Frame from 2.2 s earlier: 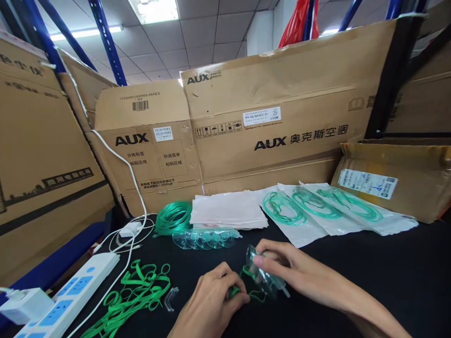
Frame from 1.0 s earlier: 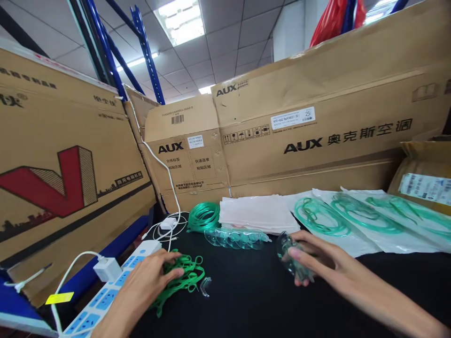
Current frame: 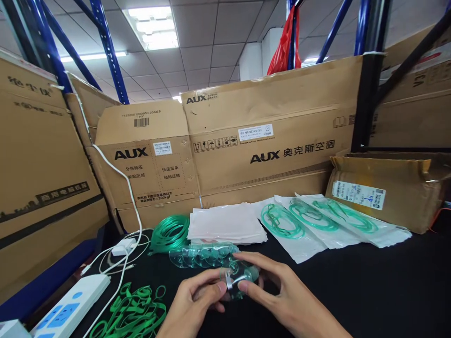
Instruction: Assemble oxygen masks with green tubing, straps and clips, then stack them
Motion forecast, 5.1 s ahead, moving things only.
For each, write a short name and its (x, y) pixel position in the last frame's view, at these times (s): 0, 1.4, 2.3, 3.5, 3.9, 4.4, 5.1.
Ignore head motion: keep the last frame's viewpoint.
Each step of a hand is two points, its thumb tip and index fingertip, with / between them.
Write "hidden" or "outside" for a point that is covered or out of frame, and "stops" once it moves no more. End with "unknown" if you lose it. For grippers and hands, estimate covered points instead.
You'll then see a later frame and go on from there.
clear green oxygen mask: (238, 280) (243, 291) (248, 292) (254, 302) (259, 291) (258, 307) (271, 301)
metal nose clip: (229, 281) (237, 278) (234, 293) (234, 300) (207, 282) (164, 335) (165, 327)
left hand: (229, 278)/(233, 277) (235, 285)/(239, 291) (238, 309)/(238, 279) (239, 315)/(242, 290) (210, 292)/(213, 271) (181, 330)/(176, 334) (170, 333)/(182, 304)
right hand: (238, 280)/(230, 256) (236, 276)/(228, 268) (252, 308)/(240, 283) (249, 310)/(243, 291) (253, 288)/(251, 279) (251, 305)/(249, 295) (265, 296)/(264, 292)

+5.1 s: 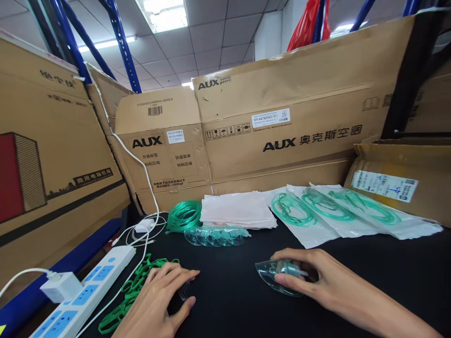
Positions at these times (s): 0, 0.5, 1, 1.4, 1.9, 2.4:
clear green oxygen mask: (280, 277) (243, 228) (236, 233) (240, 235) hidden hidden
white and clear packaging pouch: (388, 214) (388, 214) (388, 214) (388, 214) (397, 214) (328, 172)
coil of green tubing: (366, 207) (366, 207) (366, 207) (366, 207) (357, 198) hidden
left hand: (189, 294)/(198, 273) (227, 233)/(230, 225) (225, 233)/(231, 227) (227, 235)/(231, 223) (273, 293)/(282, 286) (303, 242)/(292, 223)
right hand: (274, 272)/(273, 270) (254, 230)/(249, 220) (250, 239)/(242, 227) (259, 232)/(249, 215) (339, 206)/(341, 197) (360, 185)/(340, 174)

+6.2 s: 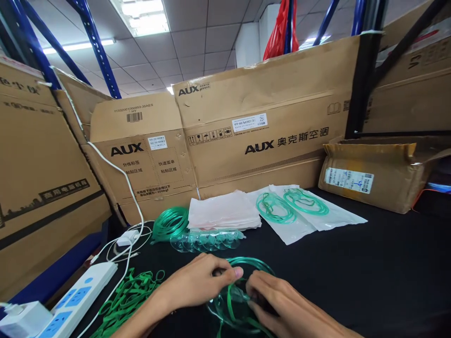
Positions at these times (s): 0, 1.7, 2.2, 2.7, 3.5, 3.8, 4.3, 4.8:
coil of green tubing: (243, 294) hidden (295, 262) (271, 245) (259, 244) (209, 229) (170, 213) (167, 217)
clear green oxygen mask: (233, 300) (237, 294) (226, 289) stops
green elastic strap: (231, 308) (235, 305) (229, 291) stops
left hand: (241, 268)/(232, 291) (234, 257)/(227, 283) (237, 245)/(233, 239) (247, 225)/(251, 240) (240, 220)/(240, 231) (194, 209)/(196, 217) (160, 209)/(157, 214) (181, 231)/(178, 239)

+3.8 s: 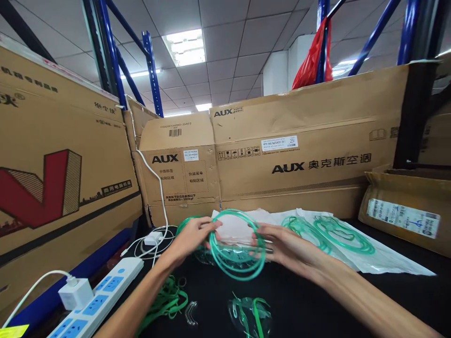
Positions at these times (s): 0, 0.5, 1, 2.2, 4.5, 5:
coil of green tubing: (237, 245) (195, 222) (195, 227) stops
clear green oxygen mask: (250, 315) (250, 315) (250, 315) (266, 278) (297, 268) (296, 266)
green elastic strap: (255, 315) (255, 315) (255, 315) (266, 297) (255, 325) (174, 250)
metal nose clip: hidden hidden hidden (264, 266) (284, 253) (285, 255)
left hand: (224, 222)/(223, 230) (186, 217)/(182, 221) (208, 242)/(202, 249) (264, 289)/(264, 294) (237, 333)/(257, 328) (168, 253)/(168, 250)
right hand: (253, 230)/(254, 229) (199, 203)/(201, 201) (245, 264)/(245, 272) (260, 278)/(262, 268) (295, 263)/(287, 246) (296, 263)/(291, 248)

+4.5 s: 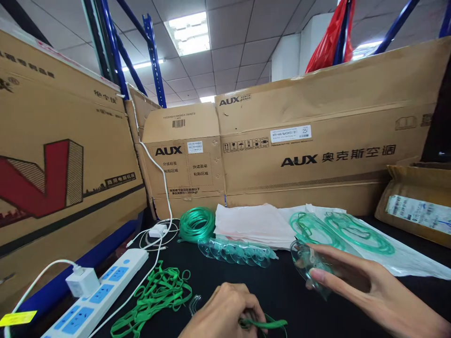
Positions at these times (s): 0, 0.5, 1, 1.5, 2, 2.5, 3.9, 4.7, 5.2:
clear green oxygen mask: (310, 268) (311, 266) (301, 283) (267, 283) (273, 290) (273, 292) (274, 290) (278, 289) (280, 295)
green elastic strap: (262, 324) (178, 245) (168, 278) hidden hidden hidden hidden hidden hidden
metal nose clip: (296, 252) (297, 254) (287, 270) (257, 280) (264, 286) (265, 280) (267, 276) (261, 280) (261, 290)
left hand: (244, 331)/(265, 327) (171, 248)/(171, 245) (167, 273)/(168, 255) (252, 266)/(260, 290) (262, 281)/(269, 286) (265, 280)/(263, 281) (267, 284)/(272, 290) (261, 292)/(269, 263) (263, 299)/(275, 276)
right hand: (309, 263)/(298, 244) (311, 263)/(304, 246) (294, 279)/(284, 255) (263, 297)/(255, 261) (268, 287)/(259, 270) (263, 279)/(256, 272) (268, 272)/(253, 263) (275, 308)/(265, 269) (280, 310)/(269, 270)

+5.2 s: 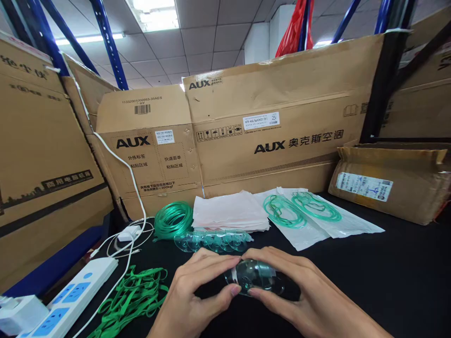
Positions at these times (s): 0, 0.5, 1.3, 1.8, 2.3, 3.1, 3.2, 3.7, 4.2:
clear green oxygen mask: (252, 277) (254, 277) (255, 284) (256, 301) (257, 316) (240, 236) (237, 238) (236, 239) hidden
metal nose clip: (235, 275) (236, 277) (235, 283) (191, 315) (172, 305) hidden hidden hidden hidden
pouch containing mask and tubing: (326, 212) (326, 212) (326, 212) (326, 212) (326, 212) (326, 212) (326, 212) (326, 212) (330, 200)
left hand: (237, 283)/(247, 260) (239, 286)/(248, 262) (235, 291)/(245, 270) (187, 320)/(190, 321) (180, 305)/(190, 284) (231, 240)/(234, 231) (230, 240)/(234, 232) (231, 238)/(234, 227) (252, 254)/(258, 248)
right hand: (252, 290)/(243, 254) (249, 286)/(238, 253) (250, 283)/(247, 285) unknown

